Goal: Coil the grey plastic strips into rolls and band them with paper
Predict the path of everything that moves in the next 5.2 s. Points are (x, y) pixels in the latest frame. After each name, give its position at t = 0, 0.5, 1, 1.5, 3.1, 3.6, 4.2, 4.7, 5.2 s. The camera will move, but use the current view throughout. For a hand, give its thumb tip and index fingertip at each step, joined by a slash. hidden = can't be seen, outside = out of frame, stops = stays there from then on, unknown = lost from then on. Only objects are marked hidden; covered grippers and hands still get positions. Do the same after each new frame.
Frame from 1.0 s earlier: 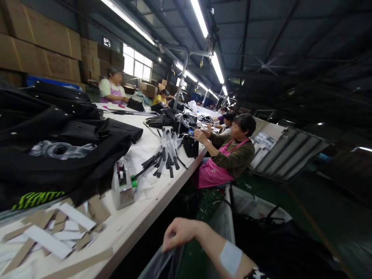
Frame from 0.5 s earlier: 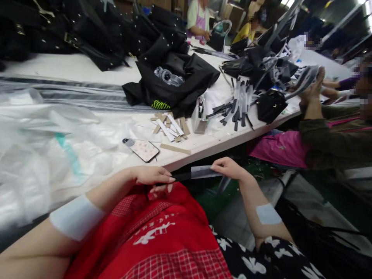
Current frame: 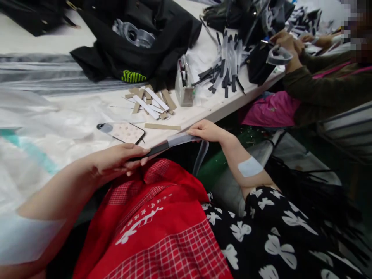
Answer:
black strap in grey plastic sleeve: (179, 139) (213, 128) (213, 118) (211, 121) hidden hidden (143, 135) (112, 128) (132, 125)
left hand: (149, 150)/(142, 164) (190, 134)/(183, 146) (194, 108)/(204, 113) (201, 120)/(202, 120) unknown
right hand: (188, 132)/(192, 139) (226, 119)/(223, 129) (213, 126)/(208, 131) (213, 119)/(207, 130) unknown

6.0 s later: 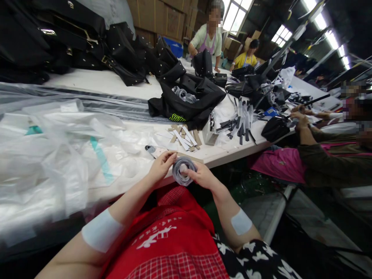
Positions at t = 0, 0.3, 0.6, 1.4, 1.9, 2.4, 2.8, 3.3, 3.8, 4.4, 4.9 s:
black strap in grey plastic sleeve: (184, 171) (183, 178) (181, 172) (181, 181) (176, 205) (173, 206) (174, 203) (174, 204) (174, 205) (175, 208) (178, 208)
white and brown paper strip: (193, 158) (193, 158) (193, 158) (193, 158) (184, 153) (181, 155) (176, 172) (168, 196) (174, 192) (173, 189) (178, 186)
left hand: (180, 156)/(183, 158) (188, 168)/(189, 167) (176, 157)/(177, 166) (180, 171)/(184, 169) (179, 189)/(181, 194) (178, 188)/(180, 193) (176, 185)/(180, 192) (178, 186)/(181, 192) (177, 189)/(179, 196) (179, 189)/(178, 200) (181, 193)/(181, 201)
right hand: (183, 172)/(184, 172) (182, 179)/(184, 177) (181, 173)/(179, 169) (181, 184)/(180, 179) (188, 166)/(188, 163) (191, 159)/(190, 158) (193, 176)/(193, 181) (181, 201)/(187, 204) (176, 198)/(181, 200) (180, 190)/(184, 192) (178, 188)/(177, 192)

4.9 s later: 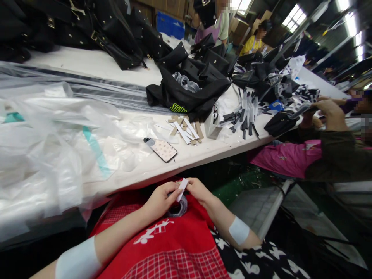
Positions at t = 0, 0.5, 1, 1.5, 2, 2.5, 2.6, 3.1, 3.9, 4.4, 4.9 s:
black strap in grey plastic sleeve: (178, 205) (178, 206) (179, 207) (176, 191) (182, 180) (186, 180) (184, 174) (179, 167) (176, 166) (176, 166) (179, 175)
white and brown paper strip: (182, 189) (178, 188) (177, 194) (175, 185) (182, 178) (187, 180) (186, 176) (180, 169) (175, 171) (178, 170) (181, 179)
left hand: (182, 191)/(182, 198) (179, 192)/(178, 196) (181, 194)/(179, 187) (179, 181)/(178, 176) (182, 176)/(181, 173) (184, 176)/(184, 172) (184, 175)/(183, 170) (179, 170)/(178, 161) (175, 171)/(179, 164) (175, 172)/(180, 164) (178, 182)/(187, 172)
right hand: (179, 184)/(178, 189) (181, 183)/(177, 186) (178, 193)/(181, 190) (186, 196)/(177, 184) (225, 124)/(224, 123) (221, 130)/(221, 134) (220, 135)/(221, 139) (187, 163)/(186, 166) (183, 174)/(183, 176) (184, 176)/(183, 179) (186, 175)/(188, 179)

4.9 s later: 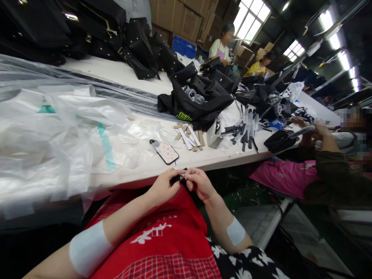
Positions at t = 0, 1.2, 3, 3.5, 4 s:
black strap in grey plastic sleeve: (178, 177) (177, 173) (196, 92) (191, 96) (191, 96)
white and brown paper strip: (182, 177) (178, 171) (200, 78) hidden hidden
left hand: (178, 182)/(187, 174) (176, 165)/(180, 167) unknown
right hand: (186, 176)/(187, 180) (183, 175)/(182, 178) (201, 86)/(199, 94) (183, 116)/(181, 118) (167, 117)/(165, 114)

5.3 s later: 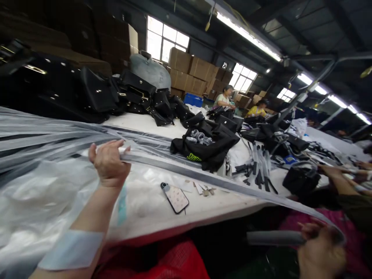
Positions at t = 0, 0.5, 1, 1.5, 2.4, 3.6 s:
black strap in grey plastic sleeve: (209, 178) (227, 222) (218, 247) (213, 257) (218, 224) (229, 221)
left hand: (131, 149)/(126, 142) (216, 230)/(215, 230) (213, 246)/(213, 246) (197, 253)/(187, 257) (216, 190)/(219, 191) (224, 213)/(225, 226)
right hand: (318, 230)/(314, 232) (230, 226)/(218, 225) (220, 253)/(215, 256) (227, 255)/(227, 270) (212, 247)/(205, 261) (230, 226)/(225, 223)

